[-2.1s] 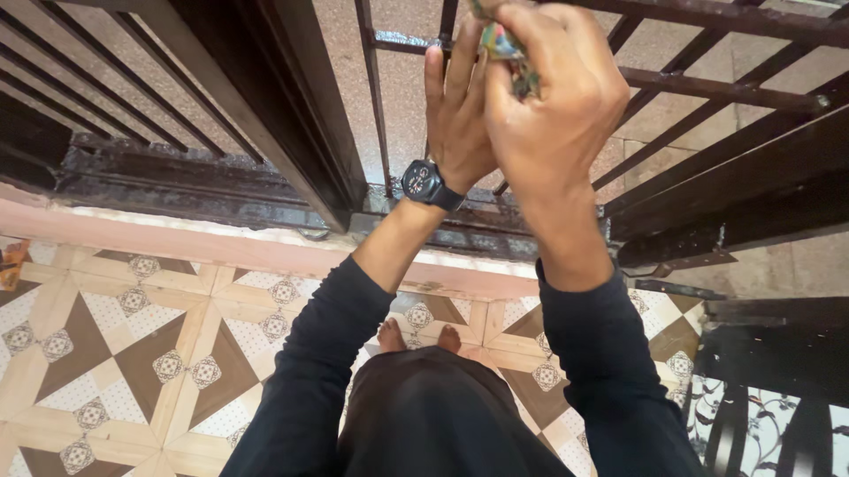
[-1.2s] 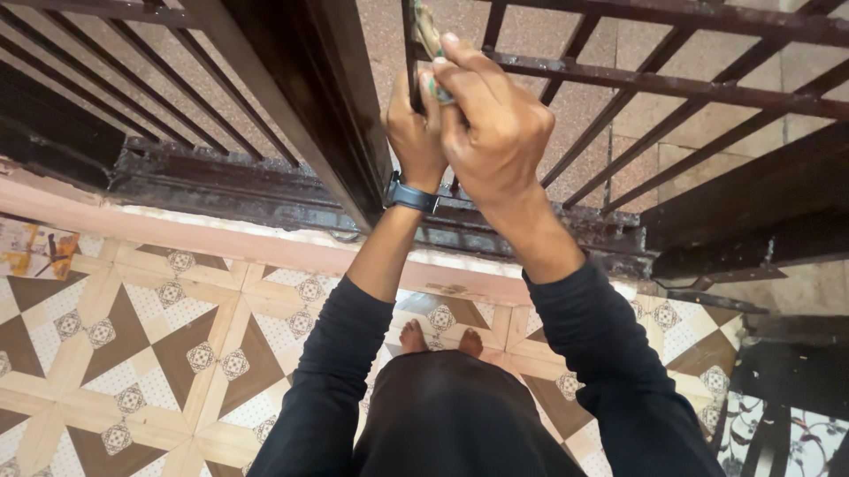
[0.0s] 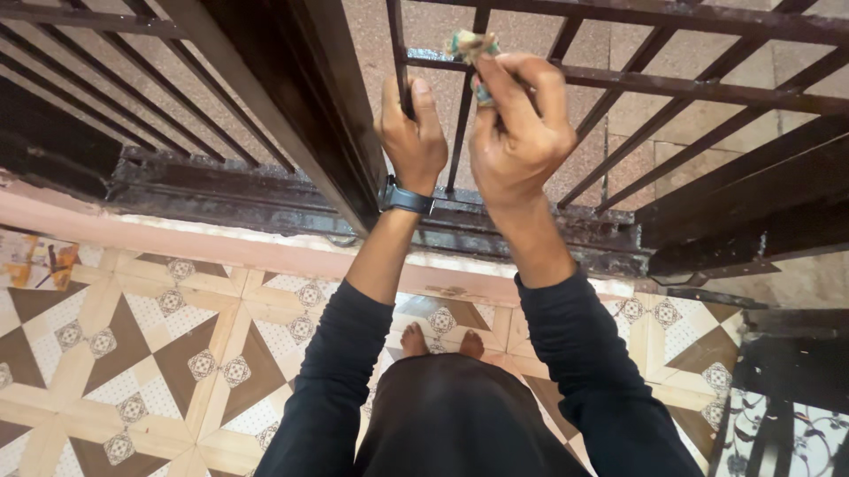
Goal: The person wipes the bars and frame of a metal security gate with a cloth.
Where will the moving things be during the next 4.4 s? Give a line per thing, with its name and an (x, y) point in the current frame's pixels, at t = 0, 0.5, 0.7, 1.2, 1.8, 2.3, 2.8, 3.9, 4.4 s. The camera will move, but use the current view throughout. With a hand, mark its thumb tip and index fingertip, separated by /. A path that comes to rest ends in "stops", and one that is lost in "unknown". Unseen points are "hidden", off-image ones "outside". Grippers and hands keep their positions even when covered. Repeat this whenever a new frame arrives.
multicolored cloth: (475, 58) (451, 52) (536, 59) (635, 109) (780, 120) (640, 111) (804, 133) (617, 183) (652, 154)
right hand: (495, 85)/(485, 58) (450, 93)/(446, 63) (543, 84)/(549, 66) (613, 109)/(641, 86) (779, 137)/(792, 104) (620, 110)/(651, 87) (816, 130)/(823, 101) (608, 175)/(640, 147) (644, 161)/(675, 132)

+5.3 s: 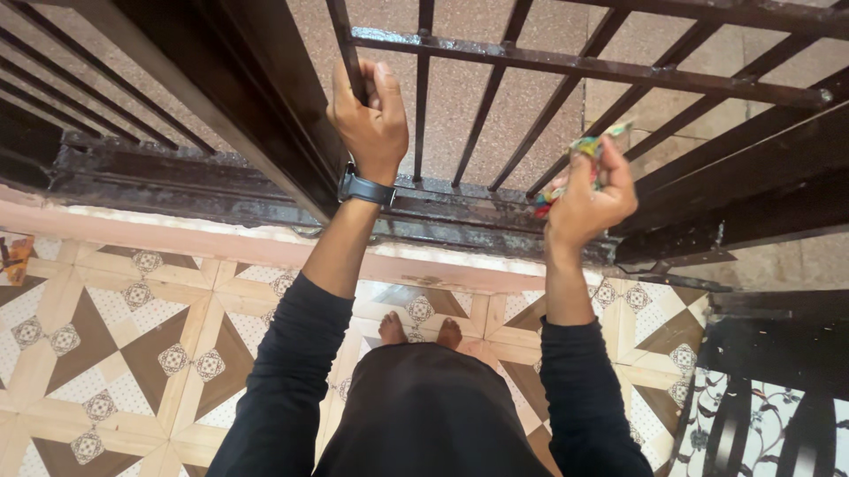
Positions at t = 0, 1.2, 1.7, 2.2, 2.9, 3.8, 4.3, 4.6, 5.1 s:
multicolored cloth: (578, 159) (601, 132) (551, 182) (545, 190) (541, 204) (497, 188) (479, 198) (479, 184) (496, 202)
right hand: (581, 153)/(601, 133) (601, 121)/(608, 105) (549, 177)/(552, 167) (536, 196)/(544, 186) (534, 198)/(546, 189) (496, 190)/(488, 199) (479, 208)/(487, 180) (483, 204)/(485, 171) (499, 217)/(501, 184)

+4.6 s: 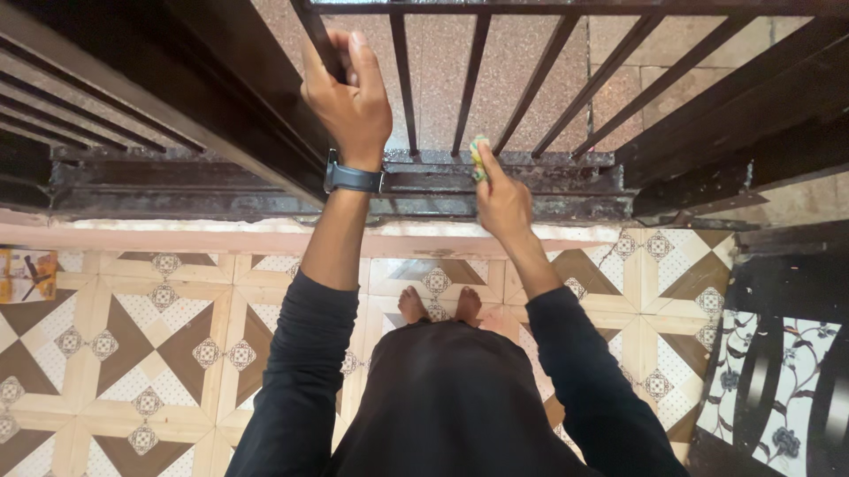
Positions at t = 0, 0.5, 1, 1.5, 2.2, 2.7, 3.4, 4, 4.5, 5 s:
multicolored cloth: (478, 158) (497, 176) (472, 179) (452, 178) (469, 163) (466, 166) (428, 185) (427, 173) (410, 174) (407, 173)
left hand: (357, 35)/(353, 44) (352, 33)/(349, 44) (352, 33)/(349, 44) (352, 31)/(349, 45) (350, 30)/(346, 39) (347, 31)/(343, 39) (341, 31)/(340, 41) (347, 32)/(343, 39) (348, 32)/(344, 40) (346, 33)/(333, 25)
right hand: (483, 179)/(483, 143) (502, 190)/(500, 156) (474, 202)/(483, 160) (451, 206)/(465, 153) (473, 192)/(490, 139) (471, 204)/(486, 147) (427, 212)/(450, 155) (434, 204)/(444, 144) (413, 198)/(423, 139) (407, 181)/(421, 121)

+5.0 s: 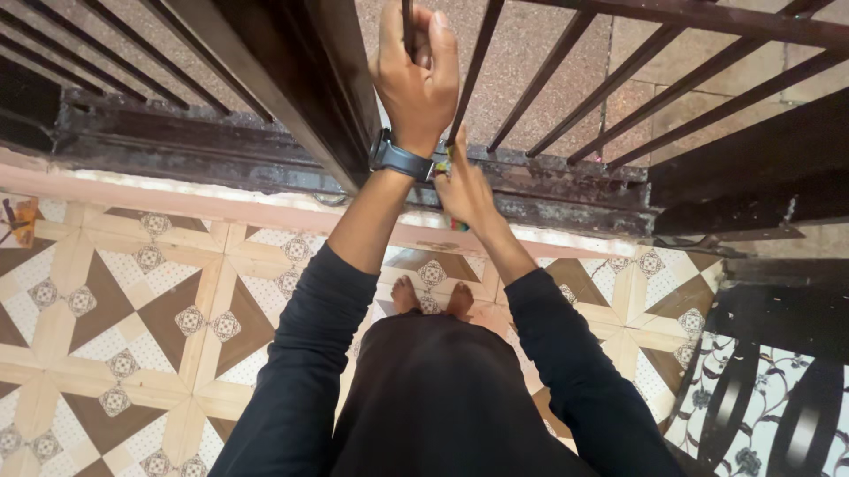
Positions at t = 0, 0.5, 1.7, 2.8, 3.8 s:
multicolored cloth: (446, 168) (473, 164) (435, 220) (411, 209) hidden
left hand: (437, 19)/(426, 8) (438, 21)/(427, 35) (434, 17)/(424, 33) (434, 18)/(424, 33) (433, 16)/(422, 11)
right hand: (444, 176)/(468, 117) (476, 194)/(490, 135) (411, 175)/(411, 169) (411, 166)/(439, 125) (423, 182)/(419, 166)

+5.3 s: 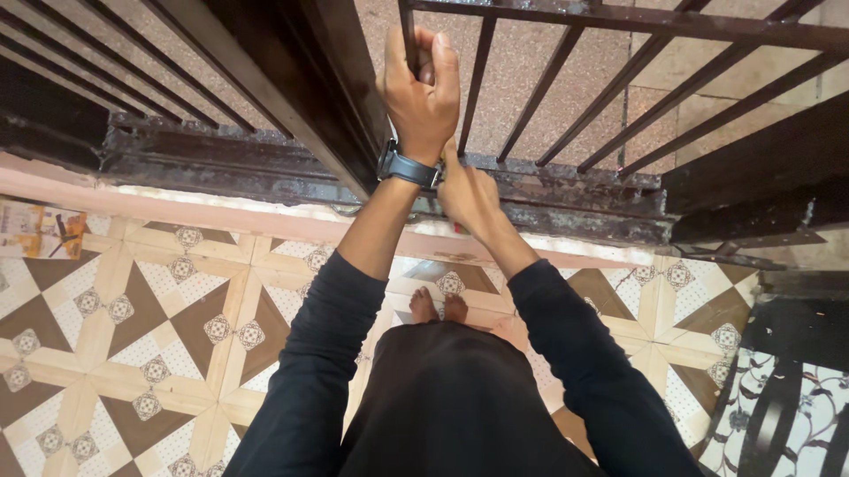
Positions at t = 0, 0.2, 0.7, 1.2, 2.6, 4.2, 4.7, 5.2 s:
multicolored cloth: (442, 172) (448, 170) (467, 162) (480, 162) (515, 166) (535, 186) (563, 184) (563, 176)
left hand: (443, 35)/(433, 48) (442, 34)/(434, 47) (442, 39)/(435, 49) (440, 36)/(432, 46) (592, 18)/outside (583, 15)/outside unknown
right hand: (449, 182)/(453, 130) (461, 204)/(455, 149) (465, 188)/(492, 133) (482, 191)/(500, 131) (521, 207)/(527, 154) (525, 215)/(566, 158) (566, 227)/(592, 169) (568, 195)/(581, 143)

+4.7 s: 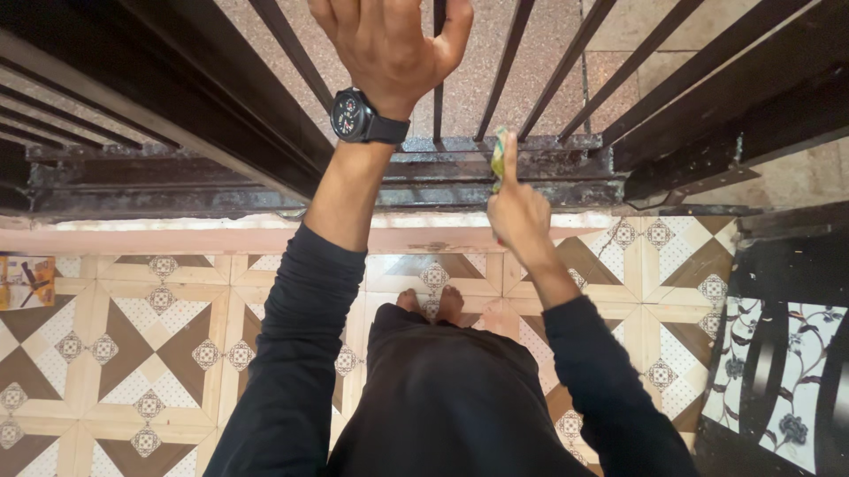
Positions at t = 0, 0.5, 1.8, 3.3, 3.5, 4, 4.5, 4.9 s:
multicolored cloth: (499, 159) (498, 151) (539, 118) (582, 140) (572, 156) (563, 138) (511, 152) hidden
right hand: (508, 201)/(525, 140) (507, 170)/(510, 116) (536, 158)/(543, 117) (574, 157)/(575, 142) (578, 176)/(580, 153) (561, 169)/(561, 162) (489, 158)/(497, 151) (363, 189)/(374, 169)

